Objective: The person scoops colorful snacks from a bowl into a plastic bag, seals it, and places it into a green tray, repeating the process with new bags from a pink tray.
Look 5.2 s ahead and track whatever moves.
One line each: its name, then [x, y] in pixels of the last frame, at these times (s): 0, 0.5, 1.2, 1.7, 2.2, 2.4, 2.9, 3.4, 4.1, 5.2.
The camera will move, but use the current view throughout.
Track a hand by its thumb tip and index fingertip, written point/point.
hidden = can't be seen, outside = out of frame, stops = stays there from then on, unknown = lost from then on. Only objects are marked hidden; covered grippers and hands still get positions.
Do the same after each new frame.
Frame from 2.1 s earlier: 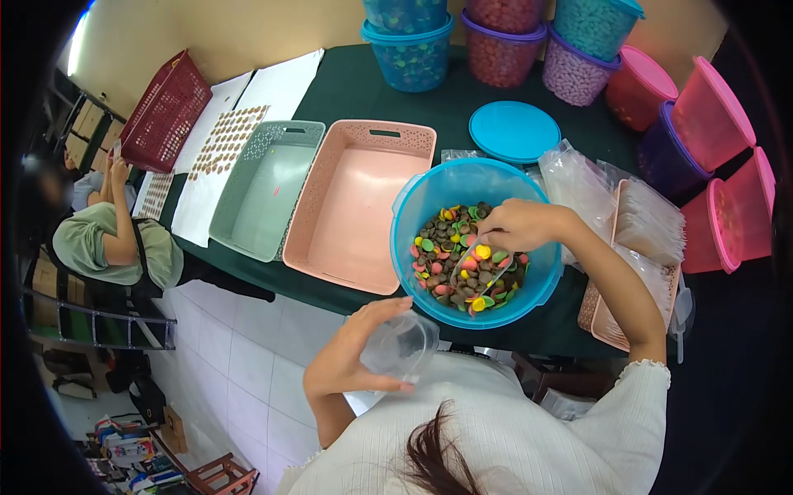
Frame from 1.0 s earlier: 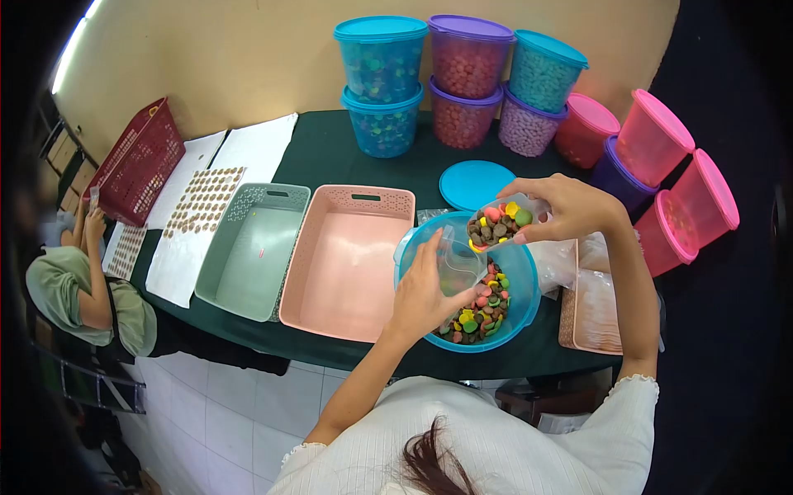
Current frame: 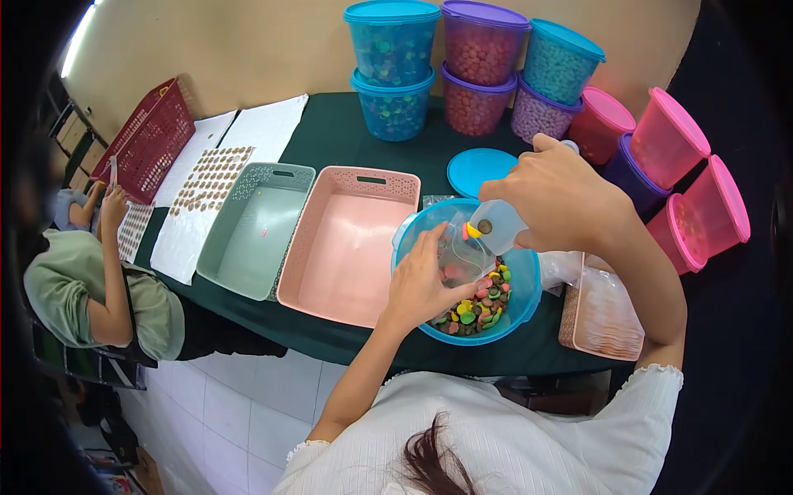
clear plastic scoop: [494, 224] [501, 243] [495, 287] [491, 287] [496, 267] [507, 243] [516, 209] [512, 216] [469, 268] [469, 268]
clear plastic zip bag: [462, 261] [448, 246] [450, 254] [453, 255] [452, 255] [453, 256] [454, 255] [455, 256] [458, 257] [352, 490]
left hand: [480, 287]/[444, 226] [470, 274]/[428, 218] [475, 281]/[427, 221] [475, 281]/[430, 220] [476, 281]/[432, 219] [477, 287]/[434, 220] [479, 285]/[434, 226] [477, 287]/[437, 226] [482, 285]/[439, 221] [349, 489]/[337, 487]
right hand: [528, 243]/[499, 206] [517, 253]/[501, 230] [509, 307]/[511, 280] [503, 299]/[478, 274] [485, 299]/[481, 259] [509, 269]/[506, 226] [534, 235]/[523, 182] [529, 242]/[520, 192] [477, 261]/[480, 239] [351, 476]/[340, 478]

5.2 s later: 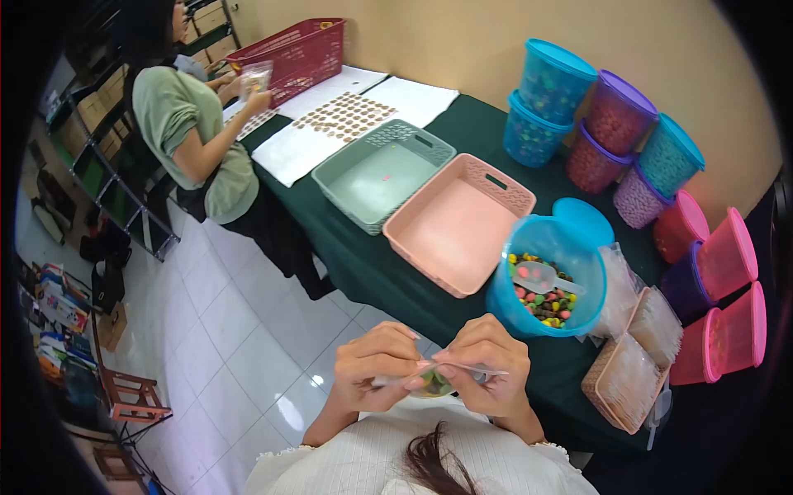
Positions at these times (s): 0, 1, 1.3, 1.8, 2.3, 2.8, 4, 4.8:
clear plastic zip bag: [432, 379] [248, 294] [246, 215] [296, 172] [302, 143] [325, 153] [433, 201] [433, 201]
left hand: [427, 379]/[421, 370] [256, 295]/[264, 292] [257, 230]/[270, 227] [308, 190]/[308, 189] [320, 166]/[317, 165] [342, 139]/[349, 154] [523, 400]/[533, 397] [596, 409]/[604, 405]
right hand: [435, 367]/[439, 356] [293, 287]/[289, 287] [281, 227]/[272, 226] [316, 189]/[318, 187] [323, 163]/[323, 158] [344, 187]/[357, 178] [465, 450]/[477, 446] [651, 375]/[653, 372]

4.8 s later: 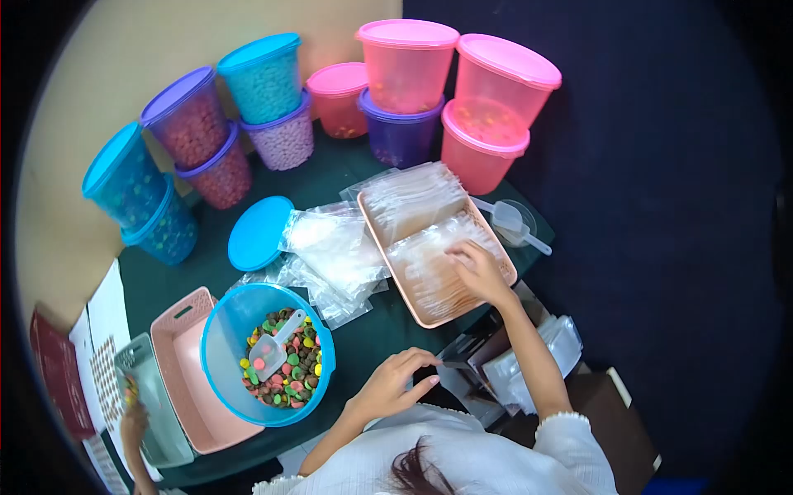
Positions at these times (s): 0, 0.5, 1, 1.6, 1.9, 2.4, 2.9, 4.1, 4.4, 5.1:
left hand: [433, 380]/[437, 364] [453, 320]/[449, 305] [467, 298]/[444, 263] [450, 271]/[431, 245] [442, 267]/[422, 244] [434, 241]/[416, 224] [437, 254]/[415, 234] [468, 303]/[440, 277] [473, 308]/[445, 284] [461, 291]/[430, 267]
right hand: [451, 261]/[450, 253] [407, 250]/[416, 237] [453, 291]/[443, 267] [436, 225]/[425, 223] [426, 219]/[425, 207] [425, 219]/[426, 203] [428, 215]/[423, 211] [434, 240]/[420, 228] [435, 239]/[423, 226] [448, 238]/[446, 237]

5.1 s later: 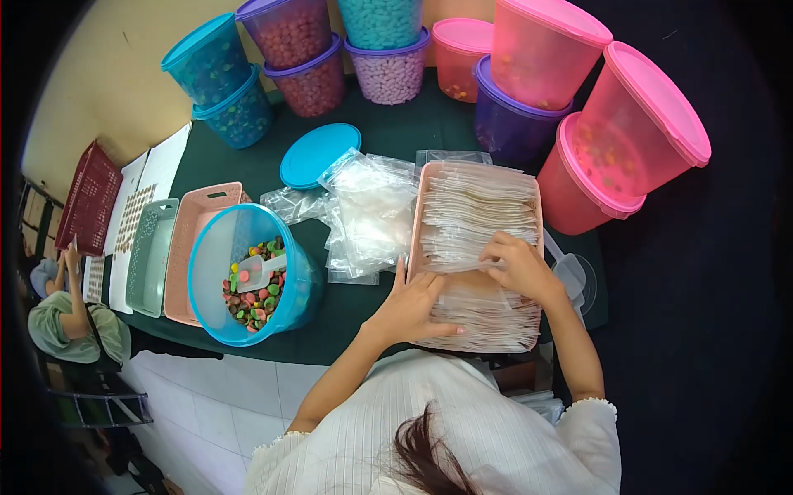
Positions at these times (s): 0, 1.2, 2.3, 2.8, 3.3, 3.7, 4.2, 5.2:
clear plastic zip bag: [461, 261] [300, 420] [170, 375] [168, 331] [166, 303] [158, 299] [167, 315] [157, 323]
left hand: [458, 331]/[448, 284] [262, 420]/[266, 410] [163, 407]/[158, 400] [157, 327]/[149, 309] [161, 290]/[156, 278] [154, 274]/[154, 271] [159, 285]/[163, 294] [166, 361]/[132, 296]
right hand: [485, 267]/[485, 264] [298, 408]/[303, 397] [192, 391]/[178, 379] [181, 348]/[176, 338] [168, 327]/[165, 313] [153, 316]/[162, 300] [172, 335]/[178, 315] [186, 331]/[176, 308]

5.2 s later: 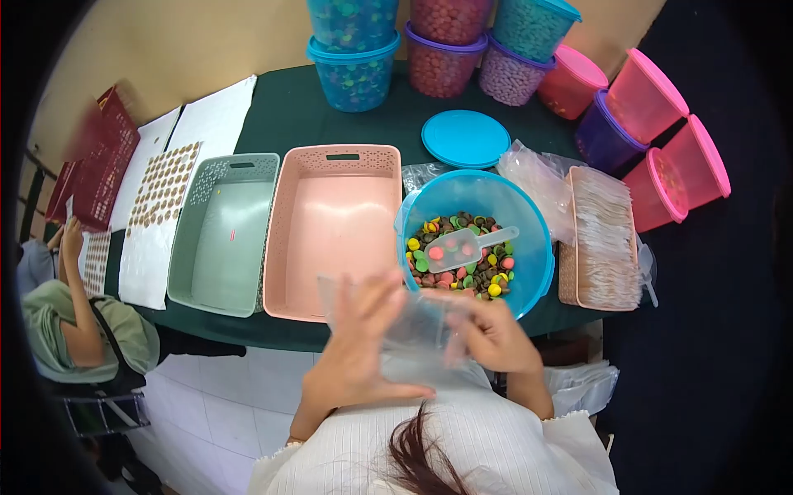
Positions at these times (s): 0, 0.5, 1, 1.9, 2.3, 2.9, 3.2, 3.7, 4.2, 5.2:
clear plastic scoop: [460, 247] [460, 247] [456, 257] [429, 244] [461, 274] [490, 244] [516, 212] [515, 195] [504, 202] [437, 224]
clear plastic zip bag: [399, 324] [399, 339] [402, 326] [415, 307] [419, 309] [334, 409] [449, 293] [472, 245] [471, 245] [424, 330]
left hand: [431, 379]/[385, 284] [414, 382]/[396, 292] [407, 370]/[413, 280] [441, 346]/[412, 273] [448, 342]/[407, 275] outside/[180, 438] [498, 314]/[406, 257] [500, 267]/[442, 213] [490, 266]/[440, 214] [447, 354]/[416, 286]
right hand: [458, 324]/[427, 295] [470, 302]/[453, 271] [478, 253]/[479, 238] [461, 244]/[457, 228] [477, 263]/[481, 258] [512, 233]/[517, 234] [540, 200]/[541, 202] [536, 166]/[551, 171] [541, 195]/[545, 193] [460, 225]/[455, 212]

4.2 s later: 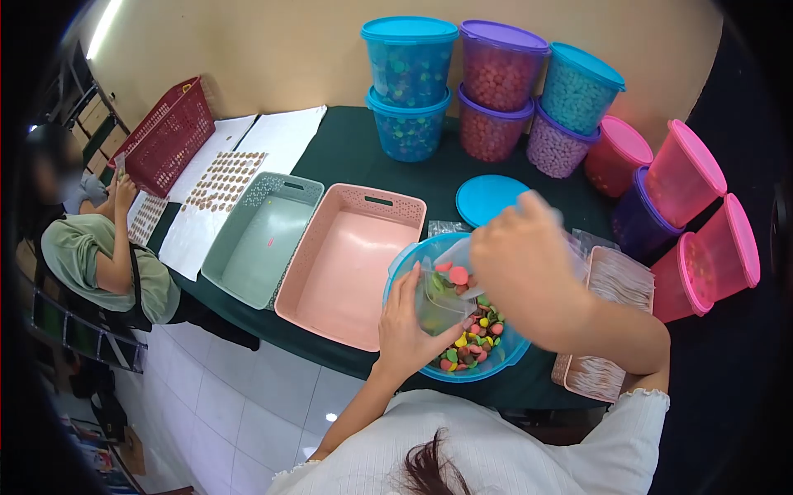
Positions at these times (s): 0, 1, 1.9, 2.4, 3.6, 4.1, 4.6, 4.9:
clear plastic scoop: [461, 266] [438, 277] [484, 316] [458, 329] [435, 330] [457, 333] [526, 262] [517, 252]
clear plastic zip bag: [442, 301] [379, 359] [377, 343] [378, 338] [387, 343] [353, 354] [439, 294] [462, 295]
left hand: [459, 324]/[419, 267] [387, 384]/[390, 323] [369, 358]/[385, 306] [368, 357]/[388, 304] [385, 360]/[398, 302] [366, 398]/[348, 306] [467, 320]/[406, 255] [483, 322]/[441, 254]
right hand: [499, 266]/[504, 265] [459, 284]/[456, 271] [512, 325]/[508, 316] [475, 323]/[490, 319] [455, 324]/[451, 311] [487, 321]/[494, 320] [560, 254]/[566, 256] [551, 236]/[569, 241]

